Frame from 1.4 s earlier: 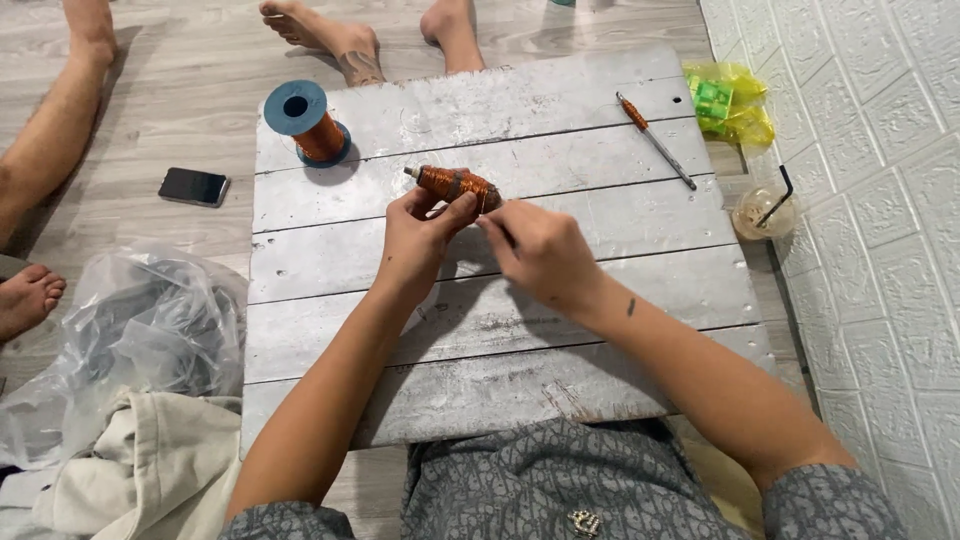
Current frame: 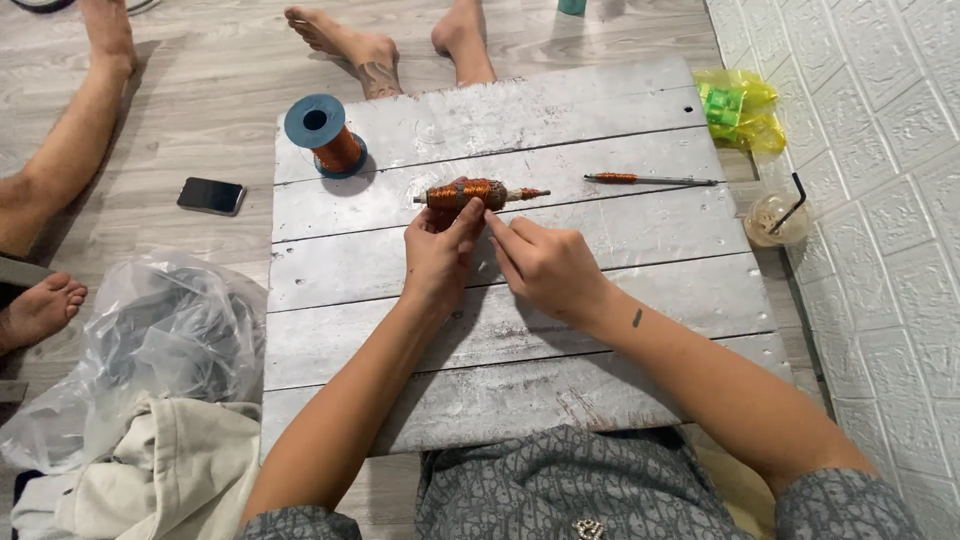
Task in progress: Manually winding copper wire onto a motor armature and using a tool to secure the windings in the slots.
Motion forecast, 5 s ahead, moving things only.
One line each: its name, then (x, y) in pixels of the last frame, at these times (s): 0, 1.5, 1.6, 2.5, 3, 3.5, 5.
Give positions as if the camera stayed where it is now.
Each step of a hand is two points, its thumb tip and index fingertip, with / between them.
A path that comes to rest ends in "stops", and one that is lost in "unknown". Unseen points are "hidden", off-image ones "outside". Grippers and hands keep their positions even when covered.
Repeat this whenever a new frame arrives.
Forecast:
copper-wound motor armature: (474, 193) (484, 216) (484, 215) (472, 194) (482, 211) (494, 214) (477, 205)
left hand: (474, 207)/(462, 199) (492, 219)/(494, 195) (493, 220)/(490, 194) (473, 202)/(463, 168) (472, 217)/(482, 193) (517, 237)/(503, 193) (490, 215)/(481, 184)
right hand: (496, 234)/(488, 218) (525, 204)/(519, 201) (524, 204)/(520, 204) (486, 241)/(479, 247) (518, 201)/(518, 205) (532, 185)/(534, 194) (556, 158)/(559, 161)

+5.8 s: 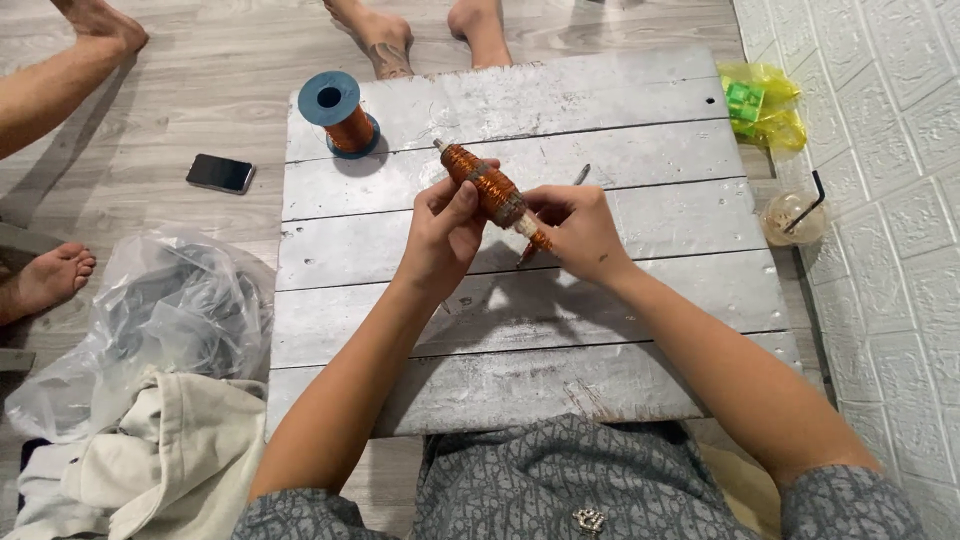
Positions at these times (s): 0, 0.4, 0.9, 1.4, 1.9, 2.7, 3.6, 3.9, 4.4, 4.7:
copper-wound motor armature: (489, 191) (506, 204) (509, 200) (497, 178) (482, 174) (471, 203) (486, 210) (470, 191) (460, 185) (454, 182)
thin metal rod tool wrapped with copper wire: (576, 183) (576, 183) (576, 183) (576, 183) (576, 183) (558, 217) (534, 218) (533, 215) (542, 202) (555, 191)
left hand: (472, 186)/(497, 167) (505, 207)/(513, 187) (520, 213)/(517, 183) (499, 176)/(489, 163) (454, 170)/(478, 171) (457, 178)/(487, 182) (488, 199)/(500, 178) (474, 183)/(485, 165) (470, 178)/(478, 156) (464, 174)/(469, 153)
right hand: (516, 209)/(513, 209) (560, 161)/(561, 166) (573, 160)/(578, 166) (513, 213)/(516, 214) (497, 231)/(481, 205) (514, 220)/(504, 219) (513, 218)/(503, 208) (523, 217)/(505, 194) (546, 209)/(546, 194) (555, 196)/(562, 186)

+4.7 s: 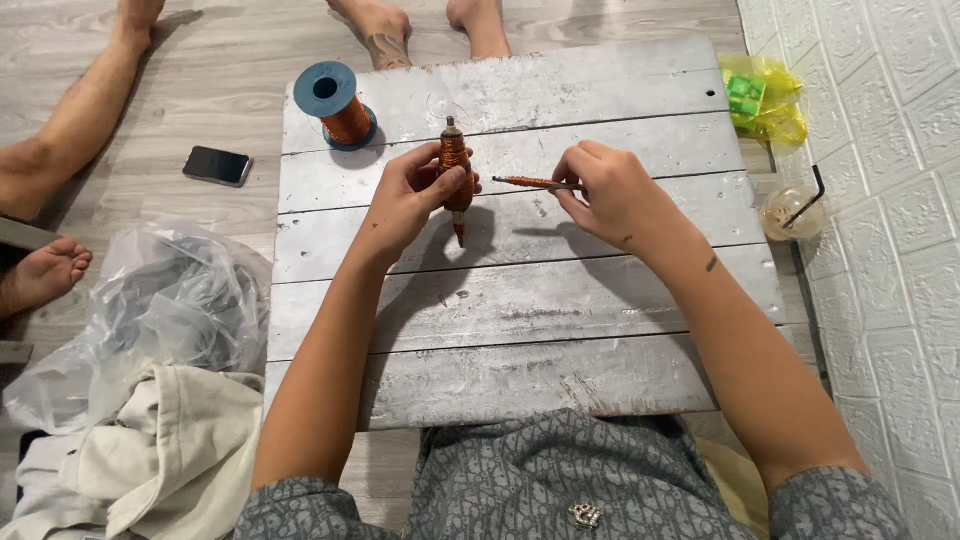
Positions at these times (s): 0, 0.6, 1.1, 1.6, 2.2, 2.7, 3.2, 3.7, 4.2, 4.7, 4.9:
copper-wound motor armature: (456, 175) (423, 158) (360, 141) (305, 129) (210, 139) (127, 180) (129, 210) (201, 170) (419, 145) (521, 107) (561, 104)
thin metal rod tool wrapped with copper wire: (558, 185) (579, 163) (615, 155) (669, 129) (730, 117) (782, 101) (866, 70) (738, 85) (699, 123) stops
left hand: (466, 167)/(471, 146) (428, 145)/(434, 131) (360, 128)/(364, 115) (294, 109)/(302, 97) (205, 128)/(213, 116) (114, 165)/(128, 158) (118, 197)/(128, 185) (183, 162)/(200, 144) (432, 145)/(446, 119) (545, 116)/(539, 77) (557, 97)/(563, 61)
right hand: (557, 190)/(564, 181) (577, 172)/(583, 160) (611, 162)/(626, 149) (663, 144)/(671, 132) (740, 118)/(742, 111) (811, 92)/(811, 88) (897, 84)/(897, 79) (753, 121)/(768, 120) (586, 132)/(570, 174) (551, 152)/(526, 163) (551, 159)/(531, 175)

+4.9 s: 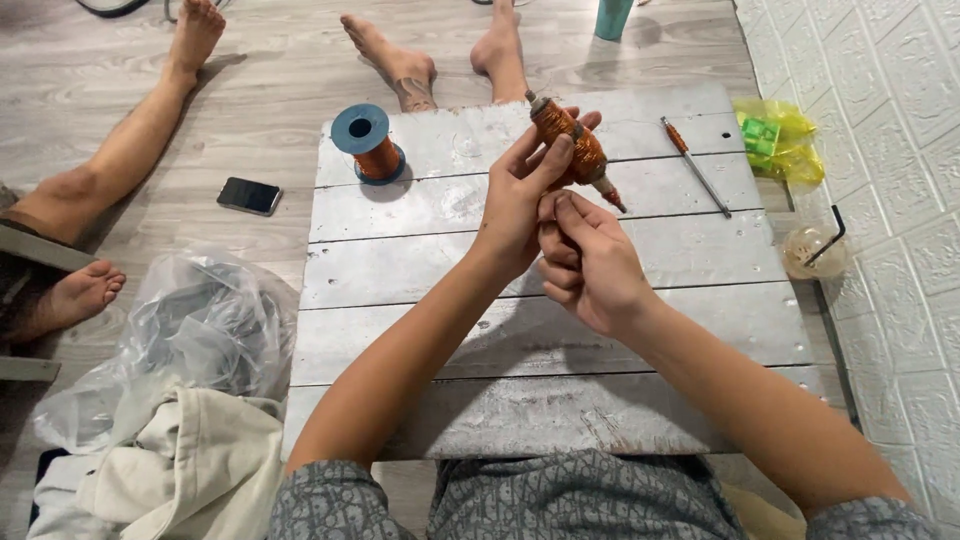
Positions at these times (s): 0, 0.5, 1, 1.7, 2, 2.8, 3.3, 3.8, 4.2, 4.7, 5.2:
copper-wound motor armature: (573, 147) (546, 224) (506, 210) (519, 234) (512, 218) (518, 215) (527, 225) (517, 204) (526, 230) (507, 202) (496, 197)
left hand: (569, 142)/(575, 110) (540, 206)/(564, 192) (509, 208)/(506, 192) (507, 211)/(531, 206) (509, 208)/(519, 198) (494, 198)/(516, 198) (529, 223)/(530, 202) (502, 203)/(506, 185) (516, 220)/(527, 202) (504, 205)/(502, 183) (466, 197)/(478, 185)
right hand: (563, 196)/(545, 211) (551, 221)/(549, 242) (545, 230)/(535, 242) (526, 239)/(513, 250) (576, 192)/(573, 199) (510, 256)/(504, 262) (577, 197)/(576, 205) (513, 262)/(507, 288) (565, 201)/(562, 199) (533, 243)/(519, 220) (508, 268)/(499, 226)

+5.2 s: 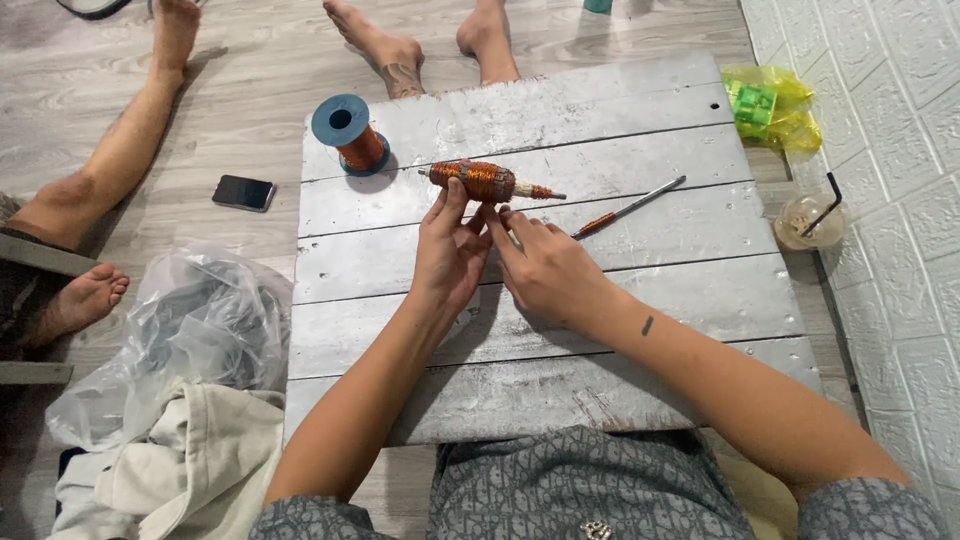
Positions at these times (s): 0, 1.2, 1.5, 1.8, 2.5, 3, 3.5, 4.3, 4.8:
copper-wound motor armature: (483, 181) (507, 213) (502, 199) (496, 187) (490, 198) (500, 207) (498, 192) (499, 196) (502, 216)
left hand: (451, 183)/(465, 170) (509, 206)/(508, 188) (515, 203)/(509, 180) (493, 189)/(490, 169) (456, 177)/(487, 177) (490, 190)/(498, 178) (502, 195)/(498, 175) (471, 185)/(488, 177) (488, 194)/(509, 188)
right hand: (499, 255)/(487, 211) (548, 204)/(552, 207) (527, 220)/(530, 221) (514, 234)/(496, 208) (520, 228)/(510, 229) (565, 176)/(565, 179) (529, 220)/(535, 226) (507, 239)/(493, 248) (543, 227)/(537, 221)

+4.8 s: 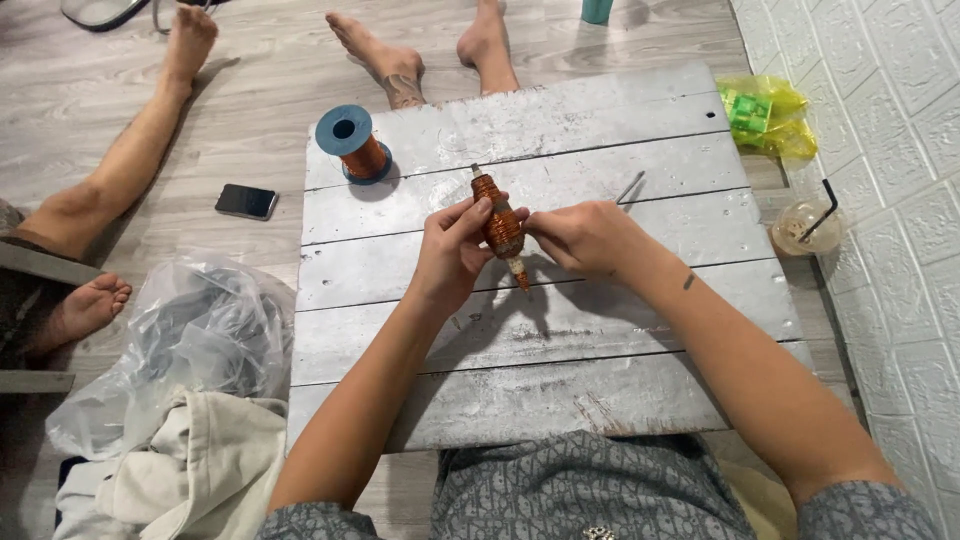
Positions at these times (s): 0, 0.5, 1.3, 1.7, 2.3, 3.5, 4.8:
copper-wound motor armature: (498, 220) (482, 213) (396, 219) (347, 233) (327, 238) (469, 208) (516, 204)
thin metal rod tool wrapped with copper wire: (622, 197) (682, 213) (709, 213) (671, 220) (723, 200) (651, 176) (651, 176)
left hand: (485, 199)/(505, 193) (484, 197)/(485, 181) (404, 200)/(398, 180) (339, 221)/(348, 207) (326, 226)/(328, 214) (469, 189)/(471, 179) (498, 181)/(509, 171)
right hand: (539, 231)/(533, 225) (557, 213)/(570, 217) (650, 220)/(647, 209) (669, 224)/(661, 214) (717, 205)/(711, 198) (529, 192)/(520, 226) (520, 227)/(541, 254)

